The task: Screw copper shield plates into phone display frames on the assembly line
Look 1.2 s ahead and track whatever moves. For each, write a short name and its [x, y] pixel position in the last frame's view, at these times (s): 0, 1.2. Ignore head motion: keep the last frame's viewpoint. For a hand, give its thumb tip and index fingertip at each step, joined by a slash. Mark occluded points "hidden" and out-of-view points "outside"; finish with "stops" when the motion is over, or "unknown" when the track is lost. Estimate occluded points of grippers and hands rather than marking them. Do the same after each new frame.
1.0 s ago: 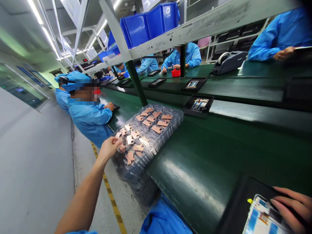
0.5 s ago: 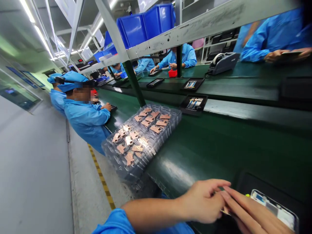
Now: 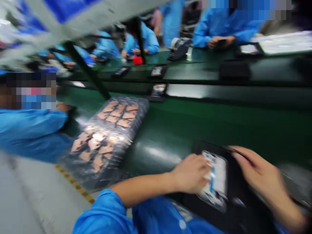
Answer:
black tray with phone display frame: [217, 182] [220, 188]
left hand: [211, 184]/[211, 173] [214, 191]/[214, 184]

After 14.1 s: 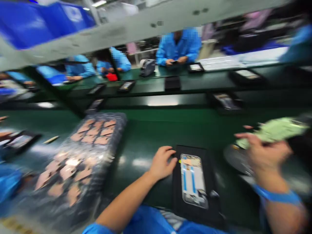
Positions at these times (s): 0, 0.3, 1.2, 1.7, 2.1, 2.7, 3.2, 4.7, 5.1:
pale green electric screwdriver: [275, 131] [274, 128] [277, 131] [278, 131] [259, 138] [222, 142] [220, 143] [214, 146] [212, 147]
left hand: [176, 161]/[177, 154] [189, 165]/[192, 156] [199, 167]/[200, 159] [199, 167]/[201, 159] [199, 169]/[203, 160] [200, 172]/[204, 163] stops
right hand: [243, 128]/[251, 126] [246, 126]/[251, 120] [254, 126]/[262, 122] [253, 126]/[261, 123] [232, 133]/[239, 129] [202, 141]/[206, 135] [200, 142]/[204, 136] [235, 149]/[200, 136] [233, 150]/[198, 136]

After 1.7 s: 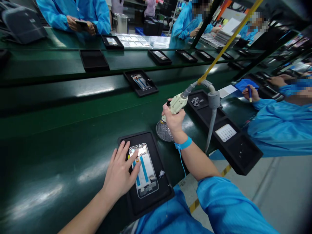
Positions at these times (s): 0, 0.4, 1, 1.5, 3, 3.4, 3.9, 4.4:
black tray with phone display frame: [145, 172] [145, 172] [145, 172] [145, 172] [145, 172] [145, 172] [145, 172] [135, 175]
pale green electric screwdriver: [176, 105] [171, 119] [148, 134] [146, 136] [143, 142] [141, 146] [142, 145] [177, 117]
left hand: [138, 162]/[138, 151] [139, 163]/[140, 152] [141, 166]/[141, 154] [141, 167]/[141, 154] [142, 167]/[141, 153] [142, 167]/[141, 153] [142, 167]/[141, 153] [146, 210]/[137, 179]
right hand: [164, 105]/[168, 101] [150, 121]/[155, 114] [128, 142]/[131, 131] [126, 144]/[130, 134] [155, 142]/[124, 136] [154, 146]/[121, 138] [156, 146]/[122, 140] [196, 121]/[162, 111]

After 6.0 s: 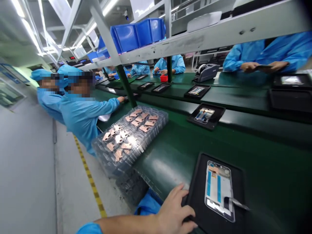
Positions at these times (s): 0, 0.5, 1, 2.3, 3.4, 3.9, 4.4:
metal tweezers: hidden [222, 168] [221, 169] [244, 165] [264, 204] [272, 208] [249, 212]
copper shield plate: [108, 136] [108, 136] [109, 133] [222, 169] [229, 171] stops
left hand: [197, 232]/[194, 216] [114, 139]/[114, 138] [109, 134]/[104, 138] [212, 169]/[211, 159] [217, 180]/[218, 165] [196, 216]/[213, 200] [194, 215]/[213, 208]

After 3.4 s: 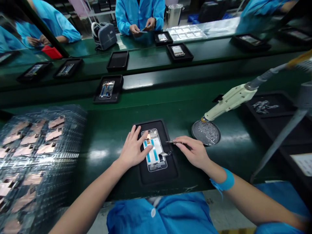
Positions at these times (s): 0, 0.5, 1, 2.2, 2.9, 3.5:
black tray with phone display frame: [155, 152] [155, 152] [155, 152] [155, 152] [151, 89] [157, 146]
metal tweezers: [175, 142] [178, 140] [171, 155] [167, 148] [175, 139] [177, 139]
left hand: [151, 145]/[148, 131] [150, 186]/[154, 165] [149, 188]/[156, 170] [150, 193]/[156, 173] [147, 107]/[148, 104] [142, 183]/[149, 177]
right hand: [178, 143]/[174, 143] [181, 142]/[178, 143] [176, 154]/[172, 153] [170, 149]/[167, 149] [183, 139]/[180, 138] [183, 142]/[181, 140]

